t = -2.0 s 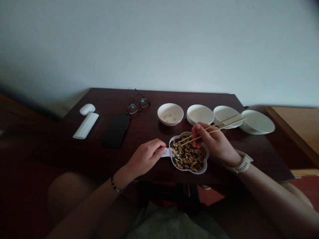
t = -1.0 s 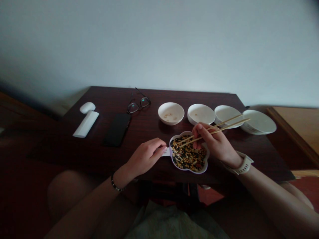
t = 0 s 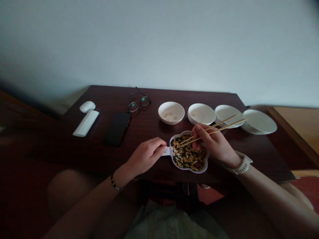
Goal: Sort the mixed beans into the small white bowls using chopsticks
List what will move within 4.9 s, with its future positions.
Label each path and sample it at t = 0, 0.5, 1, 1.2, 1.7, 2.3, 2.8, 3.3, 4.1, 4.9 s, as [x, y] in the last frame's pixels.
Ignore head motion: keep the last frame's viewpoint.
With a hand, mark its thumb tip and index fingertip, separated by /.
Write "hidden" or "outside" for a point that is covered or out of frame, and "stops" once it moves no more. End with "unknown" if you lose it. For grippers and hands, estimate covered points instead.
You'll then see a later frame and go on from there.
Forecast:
pair of wooden chopsticks: [211, 130] [217, 128] [219, 125] [222, 124] [290, 106] outside [264, 126] [246, 124] [241, 126] [259, 124]
flower-shaped handled bowl of mixed beans: [189, 152] [189, 152] [189, 152] [189, 152] [189, 152] [209, 152] [213, 151] stops
small black bean: hidden hidden [188, 141] [189, 139] [226, 113] stops
left hand: [166, 147]/[168, 150] [166, 147]/[168, 150] [166, 147]/[167, 150] [166, 147]/[167, 150] [171, 154]/[171, 150] [195, 152]/[187, 152] [199, 148]/[190, 149] stops
right hand: [195, 126]/[195, 138] [205, 119]/[204, 133] [212, 112]/[213, 127] [216, 111]/[217, 125] [274, 94]/[268, 107] [301, 95]/[289, 107] [244, 117]/[238, 133] [228, 118]/[226, 132] [222, 123]/[221, 136] [250, 110]/[249, 129]

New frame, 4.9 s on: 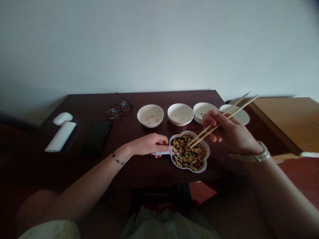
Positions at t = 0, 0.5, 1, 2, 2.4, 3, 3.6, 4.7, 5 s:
pair of wooden chopsticks: [220, 122] [277, 99] [251, 104] [210, 124] [209, 125] [208, 126] [220, 119] [227, 112] [213, 120]
right hand: [210, 110]/[214, 127] [263, 89]/[255, 102] [237, 95]/[231, 109] [193, 121]/[195, 133] [193, 122]/[194, 134] [192, 122]/[194, 135] [203, 113]/[202, 127] [217, 101]/[215, 114] [199, 114]/[199, 128]

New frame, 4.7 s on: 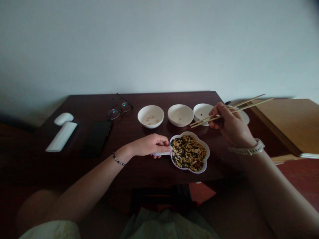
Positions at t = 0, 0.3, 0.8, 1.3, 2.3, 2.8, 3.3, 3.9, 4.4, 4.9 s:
pair of wooden chopsticks: [227, 113] [214, 121] [212, 122] [212, 121] [217, 118] [227, 111] [217, 118] [212, 121] [220, 116] [210, 121]
right hand: [217, 103]/[215, 115] [199, 115]/[199, 129] [198, 117]/[198, 130] [197, 118]/[198, 131] [206, 109]/[207, 123] [220, 100]/[216, 112] [204, 115]/[204, 129] [198, 118]/[200, 132] [208, 108]/[208, 123] [198, 115]/[200, 129]

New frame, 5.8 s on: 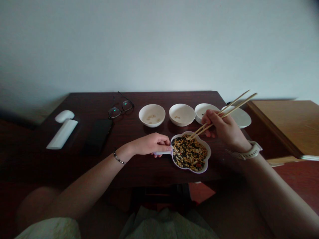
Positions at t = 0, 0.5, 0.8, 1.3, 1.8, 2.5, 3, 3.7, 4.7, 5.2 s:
pair of wooden chopsticks: [219, 117] [205, 104] [198, 108] [214, 125] [203, 132] [205, 125] [194, 106] [230, 119] [219, 119] [214, 121]
right hand: [207, 110]/[207, 124] [200, 90]/[197, 106] [190, 97]/[187, 110] [207, 113]/[200, 126] [191, 124]/[192, 138] [200, 113]/[201, 127] [191, 92]/[188, 106] [218, 110]/[212, 121] [208, 111]/[205, 123] [203, 115]/[200, 124]

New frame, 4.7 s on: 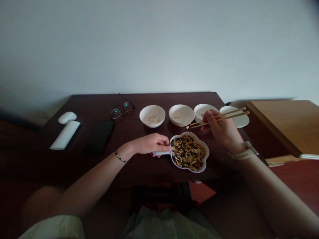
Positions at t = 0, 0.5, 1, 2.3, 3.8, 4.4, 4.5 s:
pair of wooden chopsticks: [217, 119] [213, 121] [208, 127] [218, 120] [206, 130] [199, 135] [200, 134]
flower-shaped handled bowl of mixed beans: [189, 152] [189, 152] [189, 152] [187, 161] stops
left hand: [174, 151]/[167, 152] [173, 151]/[167, 152] [174, 151]/[167, 152] [171, 157]/[164, 157] [172, 150]/[166, 152] stops
right hand: [207, 112]/[204, 123] [202, 115]/[199, 124] [194, 123]/[195, 130] [206, 113]/[204, 125] [201, 119]/[198, 135] [191, 126]/[191, 139] [192, 124]/[193, 138]

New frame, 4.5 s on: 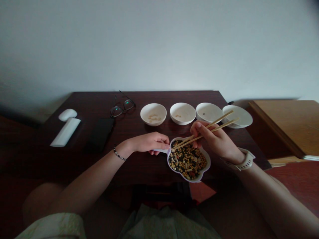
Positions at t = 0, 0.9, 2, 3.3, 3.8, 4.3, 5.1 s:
pair of wooden chopsticks: [203, 133] [207, 124] [211, 128] [204, 137] [205, 129] [202, 110] [206, 133]
right hand: [195, 123]/[195, 137] [205, 111]/[205, 126] [208, 115]/[202, 129] [193, 133]/[195, 144] [203, 116]/[202, 129] [206, 93]/[202, 108] [202, 119]/[200, 133]

